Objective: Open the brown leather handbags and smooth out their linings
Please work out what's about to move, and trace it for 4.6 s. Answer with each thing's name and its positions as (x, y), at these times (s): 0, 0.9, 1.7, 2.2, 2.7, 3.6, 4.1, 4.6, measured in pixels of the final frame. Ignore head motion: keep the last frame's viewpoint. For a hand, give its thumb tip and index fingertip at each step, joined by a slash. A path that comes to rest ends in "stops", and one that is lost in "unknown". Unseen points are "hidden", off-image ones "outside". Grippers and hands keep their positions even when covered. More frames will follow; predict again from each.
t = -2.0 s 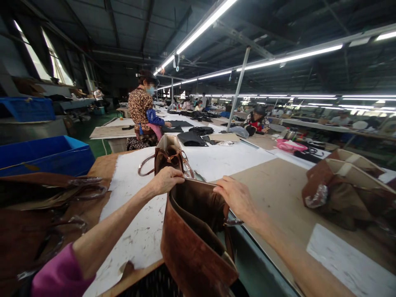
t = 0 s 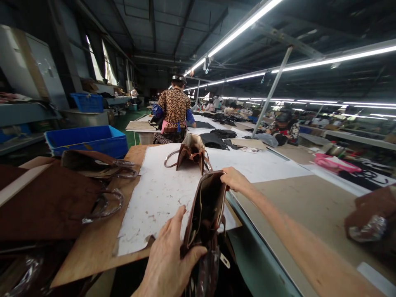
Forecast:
brown leather handbag with tan lining: (205, 229) (200, 225) (200, 224) (200, 222) (202, 222) (204, 220) (203, 217) (209, 234)
left hand: (198, 251)/(183, 208) (172, 204)/(179, 198) (175, 196)/(177, 191) (176, 193)/(180, 191) (189, 193)/(186, 190) (210, 185)/(209, 187) (212, 184)/(212, 186) (209, 188)/(209, 192)
right hand: (225, 182)/(220, 183) (216, 191)/(214, 192) (219, 187)/(223, 194) (221, 186)/(224, 193) (220, 185)/(222, 190) (221, 185)/(222, 189) (225, 195)/(217, 182) (246, 199)/(234, 197)

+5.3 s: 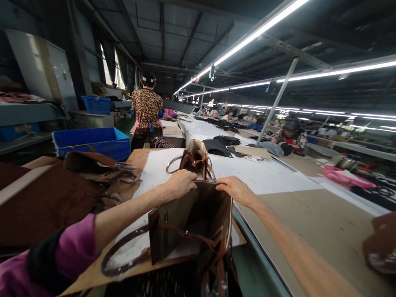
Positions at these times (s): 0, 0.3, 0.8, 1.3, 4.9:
left hand: (196, 185)/(195, 185) (202, 186)/(201, 186) (202, 184)/(200, 188) (203, 185)/(202, 190) unknown
right hand: (218, 187)/(219, 193) (217, 185)/(218, 191) (212, 183)/(210, 187) (209, 185)/(206, 187) unknown

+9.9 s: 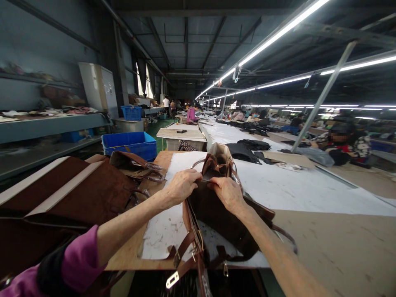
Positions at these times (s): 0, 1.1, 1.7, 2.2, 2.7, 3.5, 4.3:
brown leather handbag with tan lining: (222, 223) (224, 225) (223, 222) (221, 224) (217, 227) (244, 248) (238, 247)
left hand: (196, 185)/(202, 182) (196, 181)/(197, 183) (197, 179)/(200, 177) (203, 184)/(204, 185) (205, 183)/(203, 187) (233, 197)/(235, 199) (199, 233)/(205, 212)
right hand: (210, 185)/(209, 186) (211, 184)/(210, 185) (211, 183)/(211, 183) (208, 181)/(207, 183) (249, 200)/(251, 207) (257, 220)/(253, 205) (241, 199)/(242, 203)

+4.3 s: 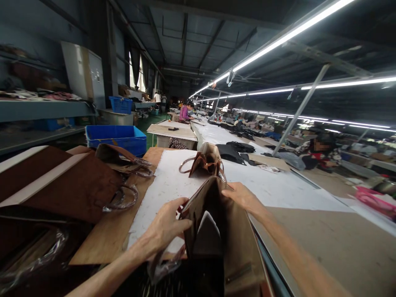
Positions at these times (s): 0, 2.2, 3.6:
brown leather handbag with tan lining: (220, 235) (228, 244) (223, 245)
left hand: (186, 224)/(192, 205) (225, 195)/(228, 193) (236, 196)/(233, 200)
right hand: (225, 194)/(226, 197) (249, 212)/(253, 218) (243, 199)/(244, 204)

